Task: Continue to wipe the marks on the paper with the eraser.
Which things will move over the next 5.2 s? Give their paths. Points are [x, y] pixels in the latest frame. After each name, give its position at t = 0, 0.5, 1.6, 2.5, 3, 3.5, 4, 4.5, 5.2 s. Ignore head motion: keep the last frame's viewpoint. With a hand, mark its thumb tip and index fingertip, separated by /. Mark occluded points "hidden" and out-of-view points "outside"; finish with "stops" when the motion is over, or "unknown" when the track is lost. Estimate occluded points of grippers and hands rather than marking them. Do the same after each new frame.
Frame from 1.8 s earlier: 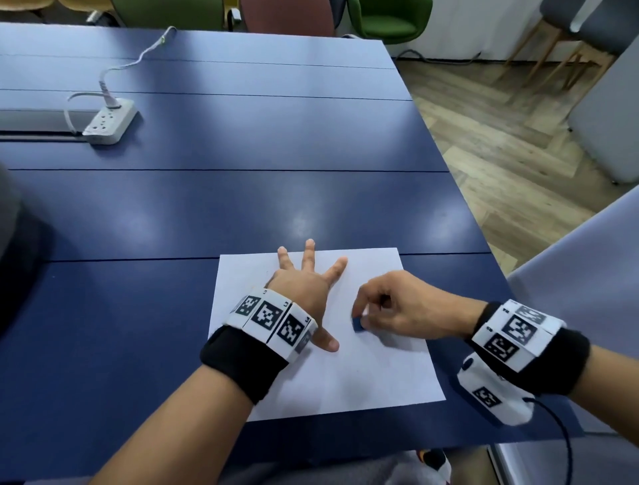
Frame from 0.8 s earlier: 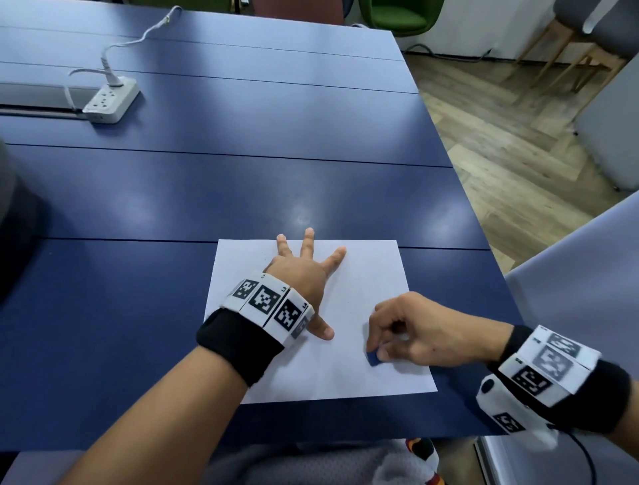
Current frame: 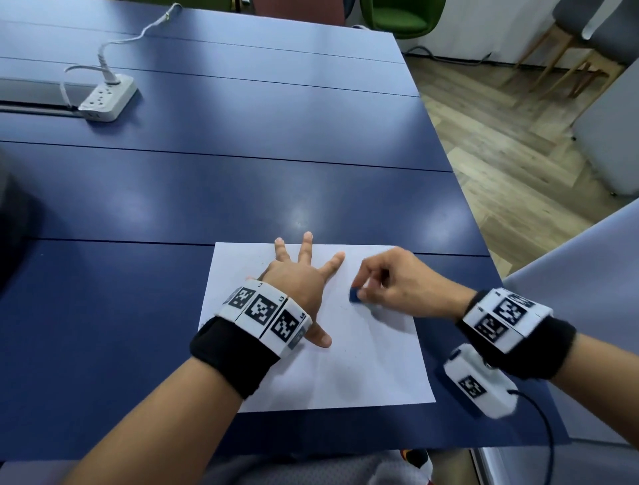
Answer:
small blue eraser: [355, 295] [361, 278] [358, 287] [362, 322] [366, 318] [379, 359] [374, 333] [383, 356] [370, 265]
right hand: [360, 293]/[357, 293] [364, 274]/[363, 275] [363, 286]/[357, 286] [371, 320]/[361, 321] [374, 317]/[367, 318] [382, 357]/[373, 358] [381, 330]/[370, 329] [390, 353]/[381, 354] [374, 263]/[369, 264]

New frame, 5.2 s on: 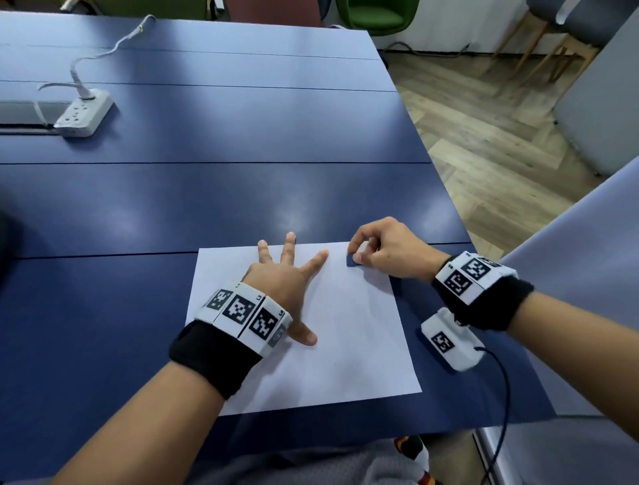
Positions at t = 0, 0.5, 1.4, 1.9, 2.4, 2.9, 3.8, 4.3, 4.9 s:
small blue eraser: [352, 260] [358, 284] [341, 265] [351, 278] [359, 283] [357, 255] [359, 286] [353, 276] [357, 285]
right hand: [357, 257]/[351, 259] [365, 281]/[358, 282] [345, 261]/[342, 262] [353, 274]/[353, 275] [362, 279]/[361, 280] [360, 252]/[358, 254] [364, 280]/[359, 283] [361, 273]/[356, 274] [363, 283]/[357, 284]

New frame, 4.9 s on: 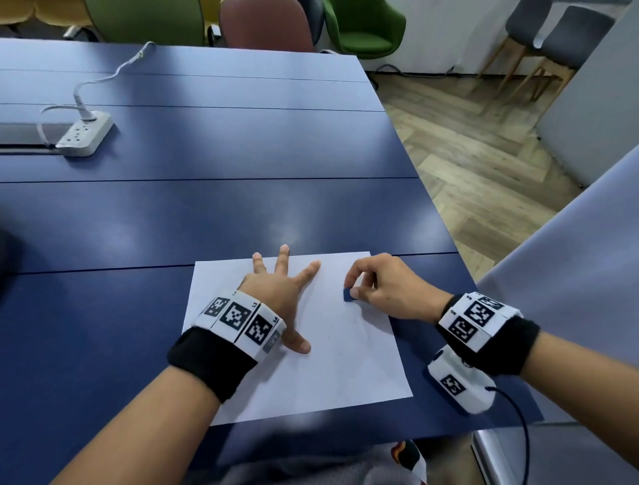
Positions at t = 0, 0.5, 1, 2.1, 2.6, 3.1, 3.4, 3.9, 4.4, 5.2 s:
small blue eraser: [348, 295] [355, 339] [352, 317] [356, 317] [351, 305] [373, 357] [379, 371] [371, 320] [358, 317] [352, 310]
left hand: [306, 352]/[317, 260] [305, 353]/[317, 261] [305, 352]/[315, 264] [334, 378]/[337, 285] [334, 377]/[330, 281] [333, 378]/[333, 281] [332, 377]/[333, 280] [334, 376]/[334, 280] [335, 377]/[325, 277] [335, 379]/[323, 281]
right hand: [354, 293]/[349, 293] [359, 334]/[353, 336] [357, 313]/[351, 313] [358, 314]/[352, 313] [354, 304]/[350, 302] [374, 352]/[368, 353] [382, 366]/[377, 365] [374, 318]/[367, 316] [360, 314]/[354, 310] [356, 307]/[352, 308]

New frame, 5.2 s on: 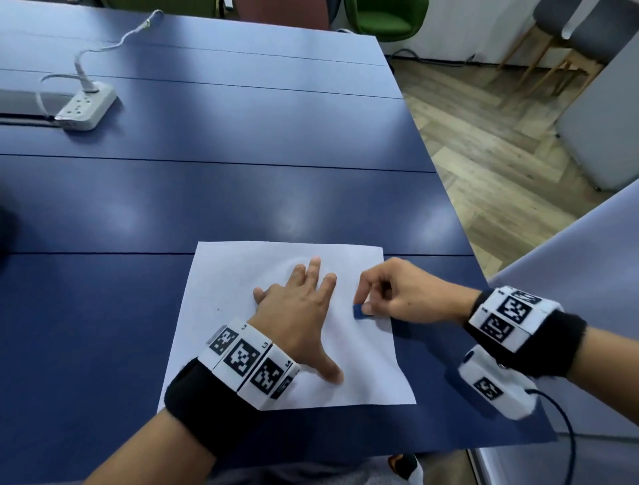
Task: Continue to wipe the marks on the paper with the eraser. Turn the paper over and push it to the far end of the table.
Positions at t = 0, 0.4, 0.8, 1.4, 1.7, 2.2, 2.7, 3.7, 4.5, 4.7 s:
white sheet of paper: [290, 321] [288, 321] [288, 321] [288, 321] [288, 321] [288, 321] [282, 314] [250, 276] [205, 221] [213, 231]
small blue eraser: [359, 311] [359, 290] [357, 318] [368, 265] [386, 240] hidden hidden hidden hidden hidden
left hand: [339, 383]/[330, 278] [338, 380]/[331, 268] [338, 380]/[331, 268] [334, 380]/[331, 269] [337, 373]/[329, 268] [261, 262]/[244, 234] [194, 247]/[193, 251] [124, 240]/[133, 239] [56, 217]/[66, 216] [62, 216]/[73, 210]
right hand: [365, 308]/[360, 309] [365, 289]/[361, 290] [360, 318]/[358, 318] [374, 265]/[372, 263] [393, 242]/[388, 239] [361, 258]/[358, 249] [360, 251]/[359, 249] [371, 225]/[375, 229] [364, 211]/[367, 214] [367, 219]/[371, 218]

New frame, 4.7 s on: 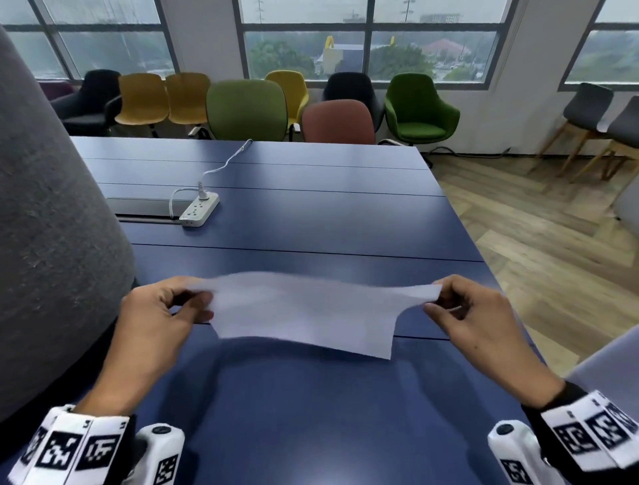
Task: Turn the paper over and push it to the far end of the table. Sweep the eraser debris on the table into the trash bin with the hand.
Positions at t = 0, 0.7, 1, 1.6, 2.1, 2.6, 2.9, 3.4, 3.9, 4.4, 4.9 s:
white sheet of paper: [310, 312] [367, 258] [375, 271] stops
small blue eraser: hidden [452, 267] [417, 265] [424, 273] stops
left hand: [205, 296]/[218, 293] [304, 225]/[308, 222] [316, 248]/[319, 243] [266, 302]/[239, 299] [324, 440]/[316, 368] [279, 361]/[248, 318] [357, 428]/[362, 359] [374, 422]/[383, 357] [317, 442]/[291, 369] [404, 449]/[354, 387] [312, 412]/[260, 362]
right hand: [427, 306]/[431, 306] [451, 271]/[452, 266] [419, 265]/[421, 264] [424, 300]/[430, 295] [410, 455]/[414, 443] [427, 465]/[414, 444] [420, 468]/[418, 447] [422, 461]/[417, 450] [423, 463]/[417, 451] [423, 467]/[416, 452] [433, 468]/[418, 454]

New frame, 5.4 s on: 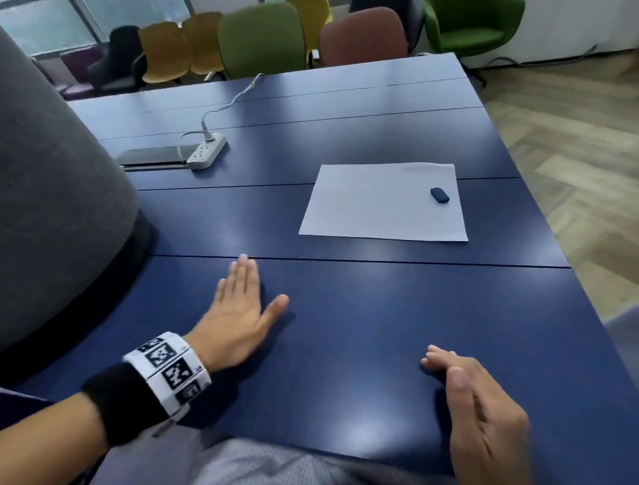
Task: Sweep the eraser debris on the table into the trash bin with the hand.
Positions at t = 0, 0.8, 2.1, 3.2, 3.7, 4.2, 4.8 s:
left hand: [291, 298]/[256, 262] [380, 300]/[360, 254] [331, 288]/[333, 272] [281, 306]/[278, 264] [561, 336]/[528, 303] [487, 272]/[466, 247] [499, 295]/[473, 261]
right hand: [464, 374]/[422, 368] [532, 394]/[472, 391] [390, 398]/[383, 369] [445, 370]/[473, 318] [493, 403]/[526, 389] [494, 392]/[522, 367] [474, 378]/[503, 352]

